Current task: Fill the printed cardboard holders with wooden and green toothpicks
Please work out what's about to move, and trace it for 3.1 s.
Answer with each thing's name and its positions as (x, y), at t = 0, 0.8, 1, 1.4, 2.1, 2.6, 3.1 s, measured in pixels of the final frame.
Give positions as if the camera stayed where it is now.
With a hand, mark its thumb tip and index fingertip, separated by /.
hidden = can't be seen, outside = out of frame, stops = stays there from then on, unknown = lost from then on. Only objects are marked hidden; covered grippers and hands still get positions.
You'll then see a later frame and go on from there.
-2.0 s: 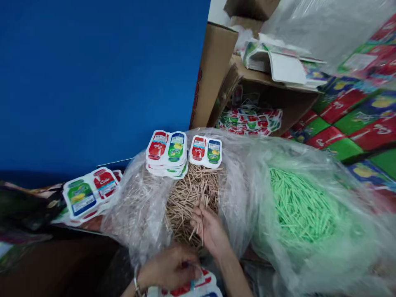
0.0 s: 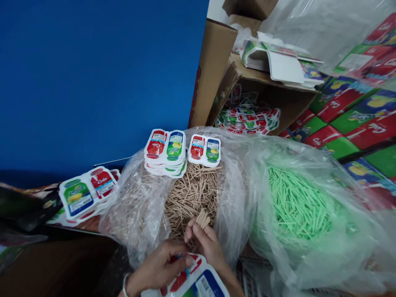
red and green printed holder: (195, 282) (177, 228) (178, 227) (178, 230) (178, 247) (174, 254) (174, 264)
bunch of wooden toothpicks: (200, 224) (215, 226) (215, 227) (215, 228) (215, 230) (205, 235) hidden
left hand: (193, 257)/(179, 271) (177, 217)/(173, 220) (177, 214)/(173, 222) (179, 215)/(174, 225) (181, 224)/(172, 235) (185, 233)/(185, 232) (188, 243)/(189, 242)
right hand: (194, 225)/(188, 226) (212, 226)/(202, 226) (211, 227)/(202, 227) (211, 228)/(202, 228) (211, 230)/(203, 230) (208, 237)/(200, 238) (205, 246)/(195, 242)

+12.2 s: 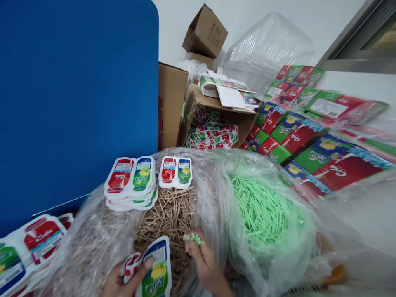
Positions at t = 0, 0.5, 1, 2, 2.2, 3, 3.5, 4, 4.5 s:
red and green printed holder: hidden (155, 267) (155, 269) (158, 270) (160, 272) (172, 267) (171, 273) (167, 285) (162, 293)
bunch of green toothpicks: (194, 240) (196, 245) (197, 248) (197, 246) (206, 236) (190, 243) (187, 243) (186, 244) (184, 256)
right hand: (191, 240)/(182, 243) (193, 246)/(183, 244) (194, 249)/(183, 249) (194, 247)/(185, 248) (201, 234)/(196, 232) (186, 241)/(177, 246) (185, 235)/(181, 235) (184, 236)/(181, 237) (177, 260)/(168, 252)

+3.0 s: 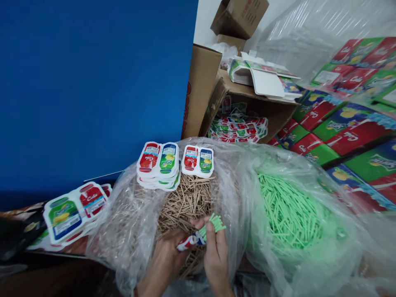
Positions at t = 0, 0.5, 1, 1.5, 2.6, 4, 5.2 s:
red and green printed holder: (191, 243) (190, 248) (187, 257) (183, 261) (177, 252) (178, 232) (159, 159)
bunch of green toothpicks: (212, 227) (208, 226) (207, 227) (205, 237) hidden hidden hidden
left hand: (188, 243)/(188, 248) (185, 246)/(190, 247) (189, 252)/(189, 255) (191, 253)/(188, 253) (182, 243)/(177, 244) (170, 233)/(172, 234) (151, 149)/(148, 136)
right hand: (208, 224)/(199, 226) (206, 218)/(202, 218) (206, 219)/(202, 219) (199, 239)/(191, 230) (198, 241)/(187, 242) (193, 237)/(186, 233) (166, 159)/(168, 158)

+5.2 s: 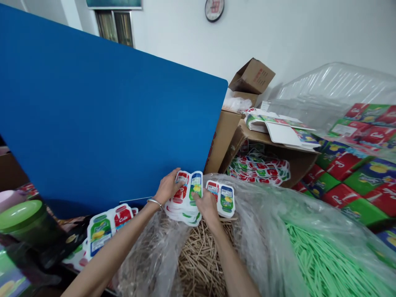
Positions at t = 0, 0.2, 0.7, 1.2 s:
red and green printed holder: (220, 198) (220, 198) (222, 197) (239, 203)
left hand: (183, 181)/(182, 169) (182, 181)/(182, 171) (228, 226)/(235, 223) (218, 230)/(217, 221)
right hand: (195, 192)/(196, 191) (216, 191)/(218, 189) (235, 198)/(235, 200) (260, 208)/(253, 204)

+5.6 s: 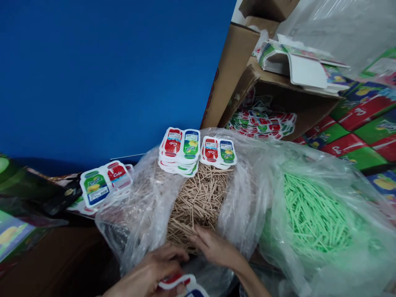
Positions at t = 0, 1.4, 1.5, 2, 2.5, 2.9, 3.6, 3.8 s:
red and green printed holder: (184, 288) (178, 255) (190, 277) (207, 270) (205, 262) (202, 268) (182, 211) (168, 208)
bunch of wooden toothpicks: hidden (197, 223) (201, 222) (202, 221) hidden hidden (224, 232) (204, 230)
left hand: (187, 286)/(187, 287) (181, 237)/(185, 244) (198, 283)/(191, 292) (203, 266)/(199, 278) (193, 258)/(209, 258) (189, 257)/(204, 259) (177, 202)/(177, 203) (164, 197)/(160, 197)
right hand: (192, 237)/(190, 240) (195, 217)/(192, 215) (199, 211)/(194, 208) (199, 222)/(190, 222) (189, 237)/(179, 232) (191, 234)/(180, 235) (219, 230)/(209, 230) (204, 232)/(197, 235)

